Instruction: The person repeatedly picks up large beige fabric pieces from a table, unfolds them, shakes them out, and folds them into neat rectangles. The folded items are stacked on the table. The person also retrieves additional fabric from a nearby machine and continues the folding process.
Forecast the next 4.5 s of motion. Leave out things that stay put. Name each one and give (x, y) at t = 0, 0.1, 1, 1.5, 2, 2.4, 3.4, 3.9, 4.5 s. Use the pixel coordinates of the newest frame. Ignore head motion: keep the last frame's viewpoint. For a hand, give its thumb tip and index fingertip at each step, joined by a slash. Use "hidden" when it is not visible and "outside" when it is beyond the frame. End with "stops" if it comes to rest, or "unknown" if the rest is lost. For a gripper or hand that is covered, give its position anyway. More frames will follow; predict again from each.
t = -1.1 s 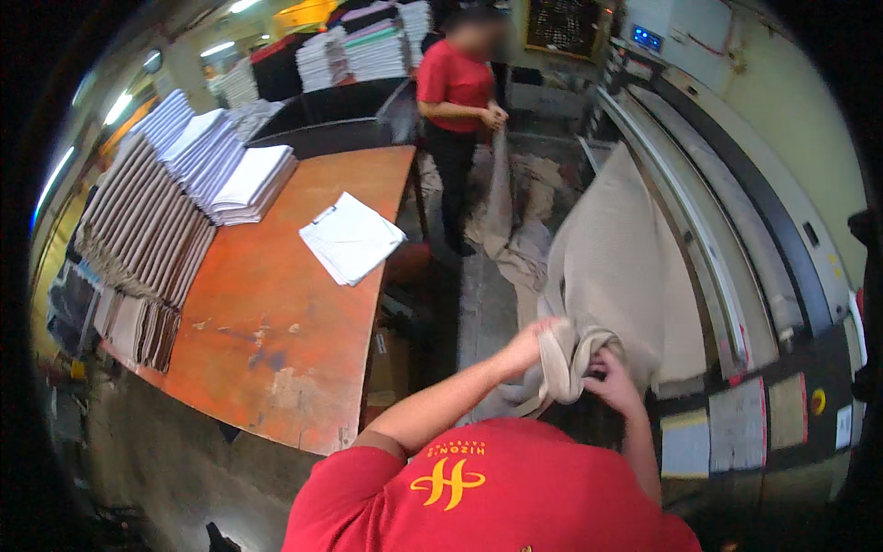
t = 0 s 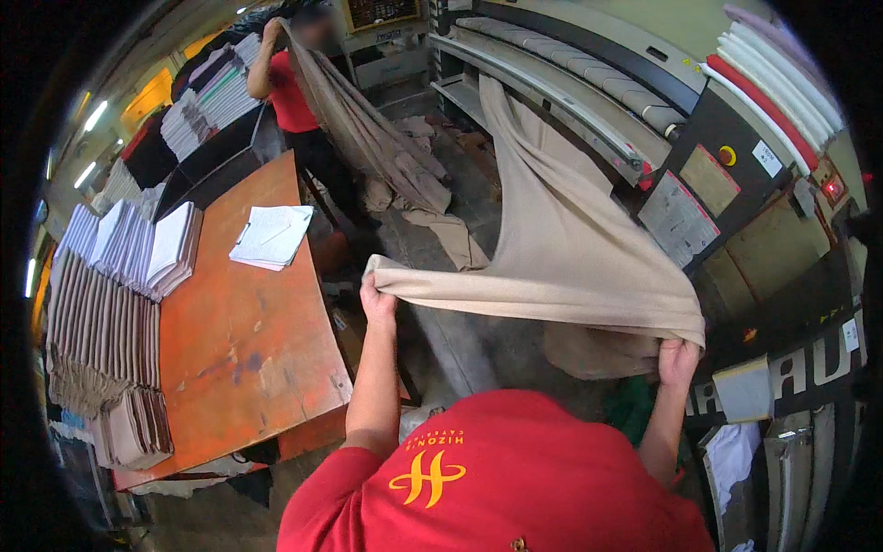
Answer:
large beige cloth: (566, 255) (564, 256) (491, 243) (499, 270) (534, 263) (567, 285) (497, 252) (484, 242) (493, 232)
left hand: (378, 270)/(384, 261) (369, 261)/(376, 251) (483, 391)/(505, 377) (540, 361)/(537, 353) (614, 340)/(616, 334) (605, 315)/(606, 310) (482, 323)/(482, 319) (458, 336)/(462, 333) (517, 302)/(525, 294)
right hand: (690, 321)/(682, 302) (685, 323)/(677, 309) (528, 372)/(524, 378) (558, 380)/(560, 379) (708, 404)/(706, 402) (776, 538)/(781, 517) (473, 387)/(451, 363) (469, 351)/(470, 334) (531, 364)/(532, 355)

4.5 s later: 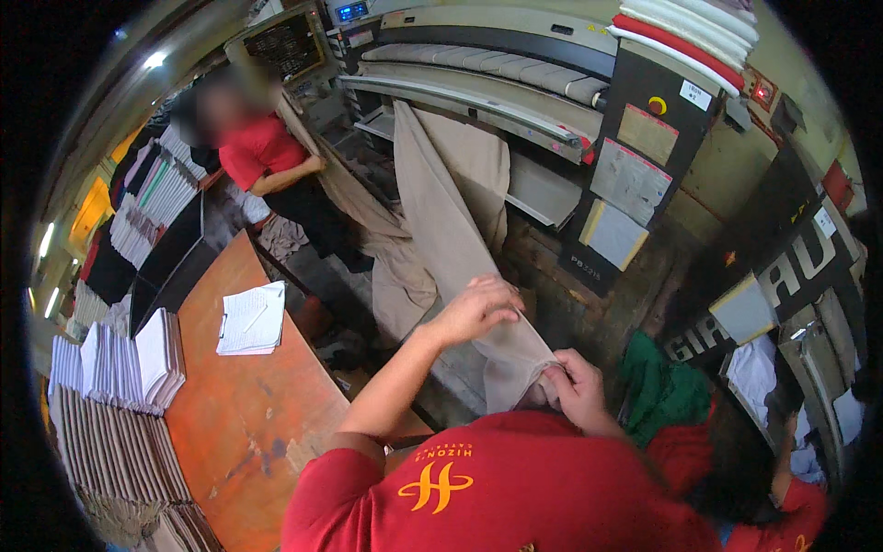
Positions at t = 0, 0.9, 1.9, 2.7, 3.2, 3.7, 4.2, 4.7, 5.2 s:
large beige cloth: (472, 262) (477, 311) (433, 281) (546, 321) (533, 325) (579, 363) (495, 452) outside outside
left hand: (514, 320)/(519, 309) (482, 294)/(478, 294) (496, 318)/(494, 314) (510, 286)/(506, 278) (603, 339)/(602, 328) (532, 413)/(522, 413) (445, 505)/(442, 499) outside outside
right hand: (548, 372)/(546, 363) (557, 369)/(557, 367) (499, 325)/(493, 307) (714, 316)/(714, 297) (610, 345)/(607, 331) (652, 277)/(638, 270) (438, 505)/(415, 488) outside outside/(288, 547)

